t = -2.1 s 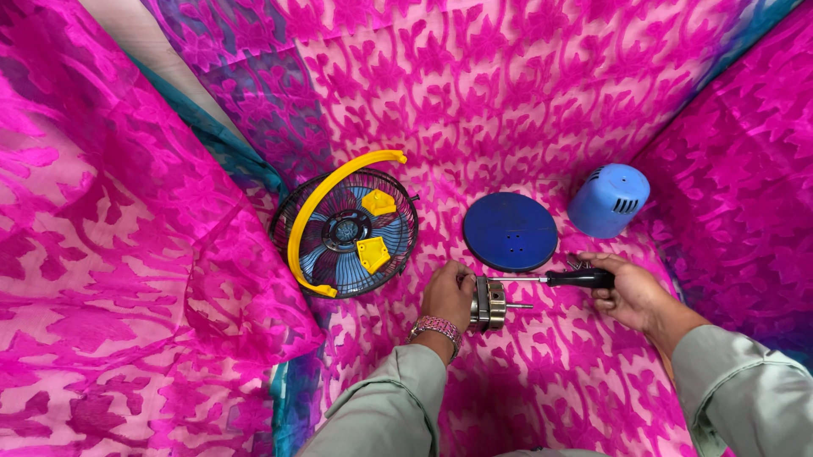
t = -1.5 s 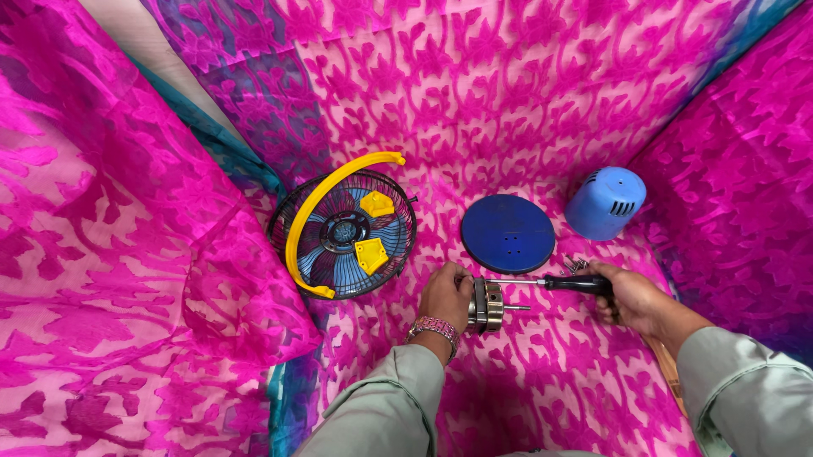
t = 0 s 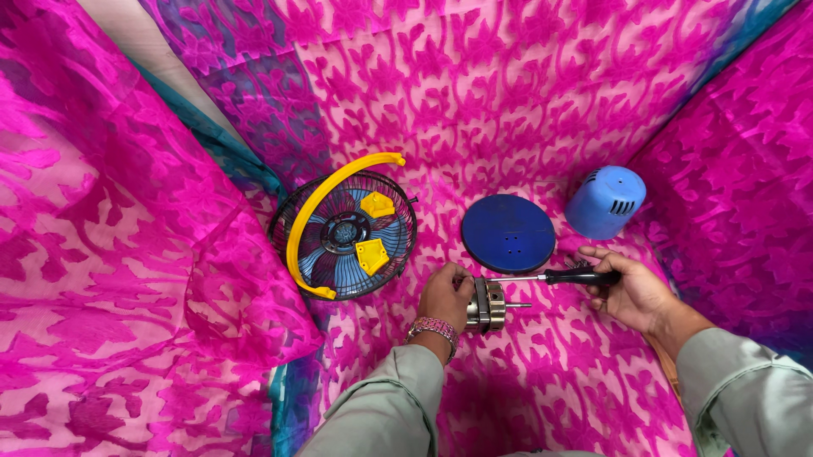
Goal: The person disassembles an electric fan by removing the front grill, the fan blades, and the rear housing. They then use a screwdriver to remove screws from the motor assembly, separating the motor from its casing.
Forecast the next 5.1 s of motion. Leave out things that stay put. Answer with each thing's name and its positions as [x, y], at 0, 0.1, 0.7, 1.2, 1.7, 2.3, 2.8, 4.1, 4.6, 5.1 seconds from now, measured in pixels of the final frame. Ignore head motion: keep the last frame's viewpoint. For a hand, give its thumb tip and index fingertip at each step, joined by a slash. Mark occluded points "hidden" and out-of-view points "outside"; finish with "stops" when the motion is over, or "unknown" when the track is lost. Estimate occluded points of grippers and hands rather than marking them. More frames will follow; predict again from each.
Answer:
black-handled screwdriver: [555, 277] [555, 275] [554, 279] [553, 276] [553, 276] [553, 276] [552, 302] hidden hidden [539, 306]
metal fan motor: [484, 305] [484, 305] [483, 305] [483, 306] [484, 305] [483, 304] [482, 305] [481, 323] [491, 325] [483, 307]
left hand: [469, 279]/[465, 278] [470, 280]/[465, 279] [470, 280]/[465, 279] [469, 280]/[465, 279] [471, 280]/[465, 278] [469, 279]/[465, 278] [468, 278]/[463, 276] [550, 273]/[538, 276] [548, 263]/[539, 280] [479, 270]/[476, 264]
right hand: [599, 262]/[580, 252] [600, 256]/[580, 257] [600, 259]/[577, 260] [592, 250]/[579, 251] [599, 250]/[577, 255] [594, 254]/[576, 255] [593, 289]/[598, 285] [505, 344]/[517, 343] [502, 344]/[510, 342] [534, 288]/[538, 285]

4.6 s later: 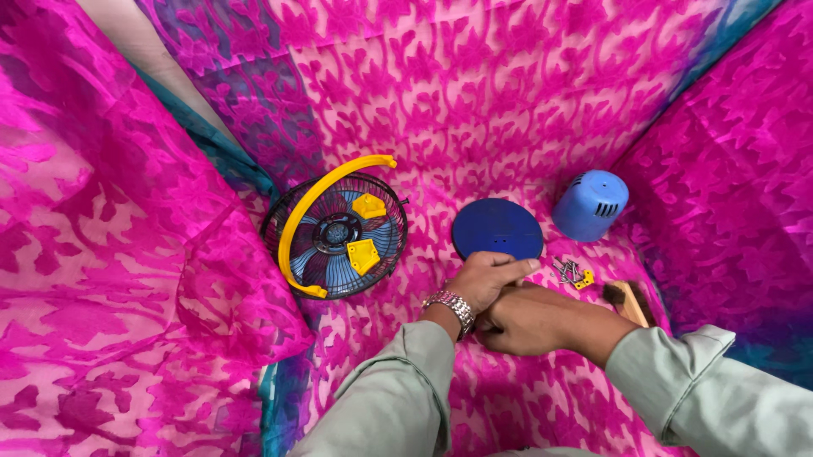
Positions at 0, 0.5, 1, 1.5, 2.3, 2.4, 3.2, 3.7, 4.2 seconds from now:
black-handled screwdriver: hidden [526, 305] [541, 307] [534, 254] [547, 288] [550, 300] [549, 288] [548, 287] [542, 284]
metal fan motor: [480, 324] [473, 306] stops
left hand: [534, 263]/[526, 280] [469, 270]/[466, 265] [453, 279]/[455, 277] [459, 279]/[457, 275] stops
right hand: [490, 342]/[498, 340] [522, 289]/[526, 286] [552, 320]/[547, 298] [512, 272]/[509, 272] [565, 284]/[553, 289] [574, 293]/[561, 294] [567, 280]/[554, 285] [566, 281]/[550, 283] [579, 266]/[569, 265]

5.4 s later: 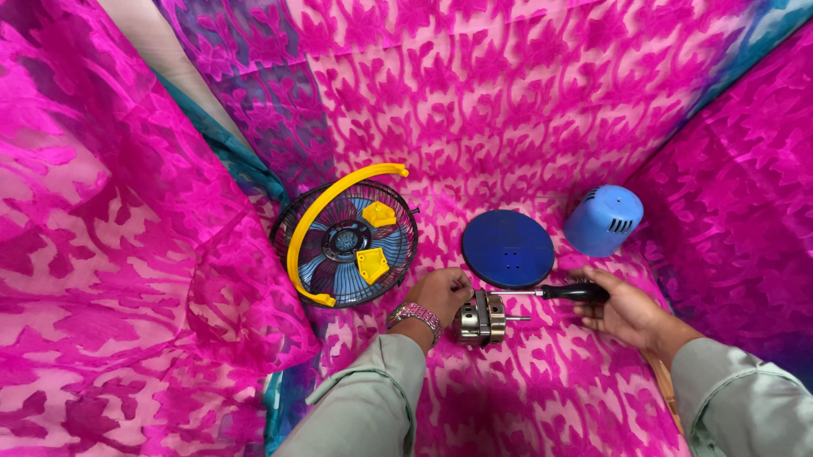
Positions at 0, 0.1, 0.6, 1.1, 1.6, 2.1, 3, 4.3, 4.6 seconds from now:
right hand: [590, 277]/[575, 278] [587, 275]/[569, 280] [594, 270]/[572, 275] [596, 262]/[576, 266] [592, 267]/[573, 255] [594, 266]/[576, 248] [594, 268]/[580, 254] [602, 278]/[582, 268] [592, 275]/[575, 277]

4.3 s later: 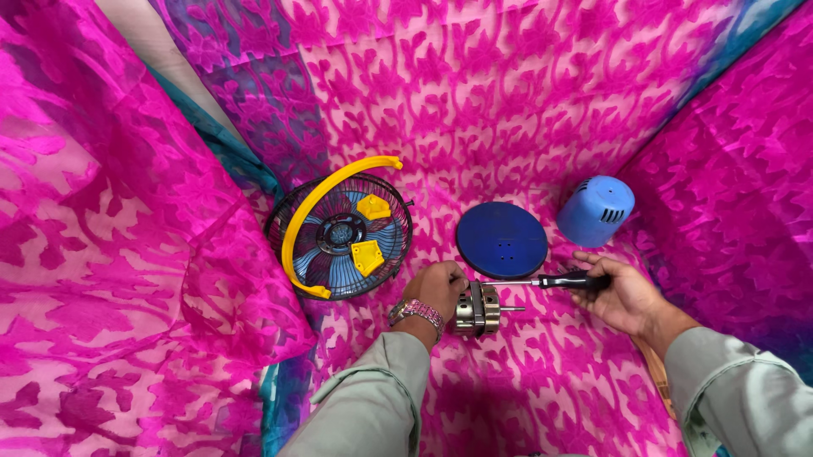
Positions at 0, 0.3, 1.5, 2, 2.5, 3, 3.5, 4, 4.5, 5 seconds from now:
right hand: [596, 268]/[577, 257] [586, 265]/[569, 266] [596, 268]/[578, 255] [594, 264]/[575, 247] [598, 261]/[575, 251] [597, 271]/[579, 257] [595, 266]/[586, 244] [596, 258]/[579, 243] [591, 263]/[579, 249] [593, 261]/[579, 237]

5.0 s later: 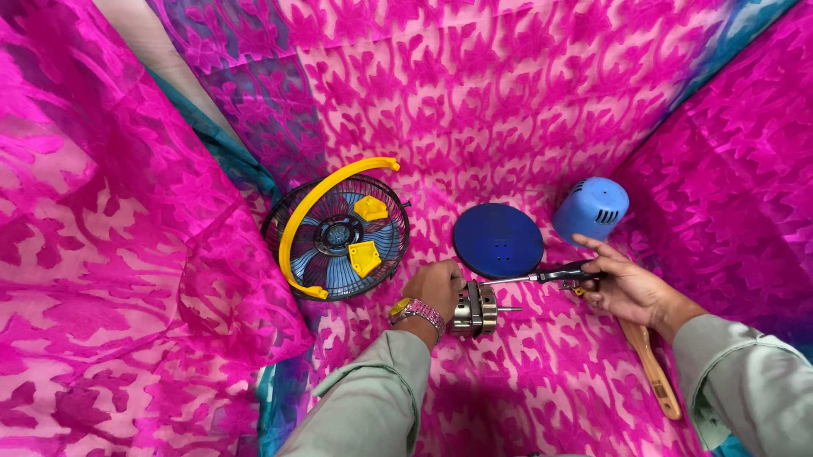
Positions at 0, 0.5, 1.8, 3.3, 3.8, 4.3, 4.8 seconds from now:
right hand: [587, 264]/[573, 239] [589, 268]/[574, 249] [591, 263]/[572, 261] [589, 268]/[569, 253] [590, 272]/[574, 256] [589, 273]/[578, 251] [590, 268]/[582, 244]

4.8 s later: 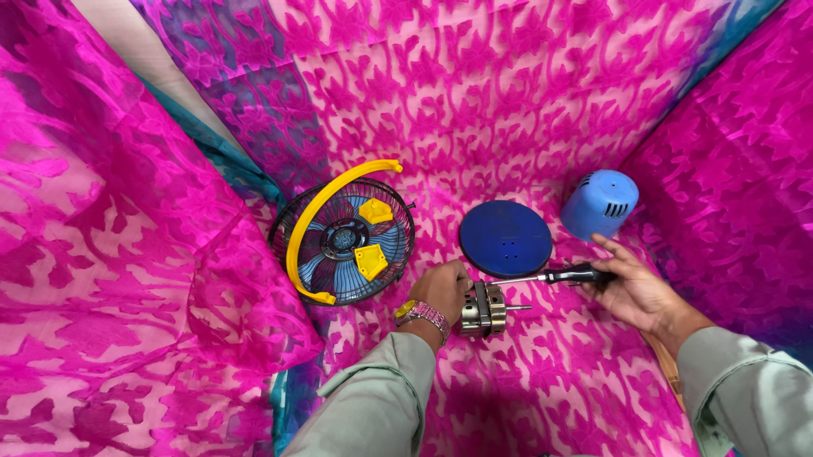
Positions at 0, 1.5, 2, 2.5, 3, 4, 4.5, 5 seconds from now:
right hand: [599, 261]/[590, 236] [594, 253]/[575, 259] [592, 258]/[572, 265] [597, 258]/[579, 249] stops

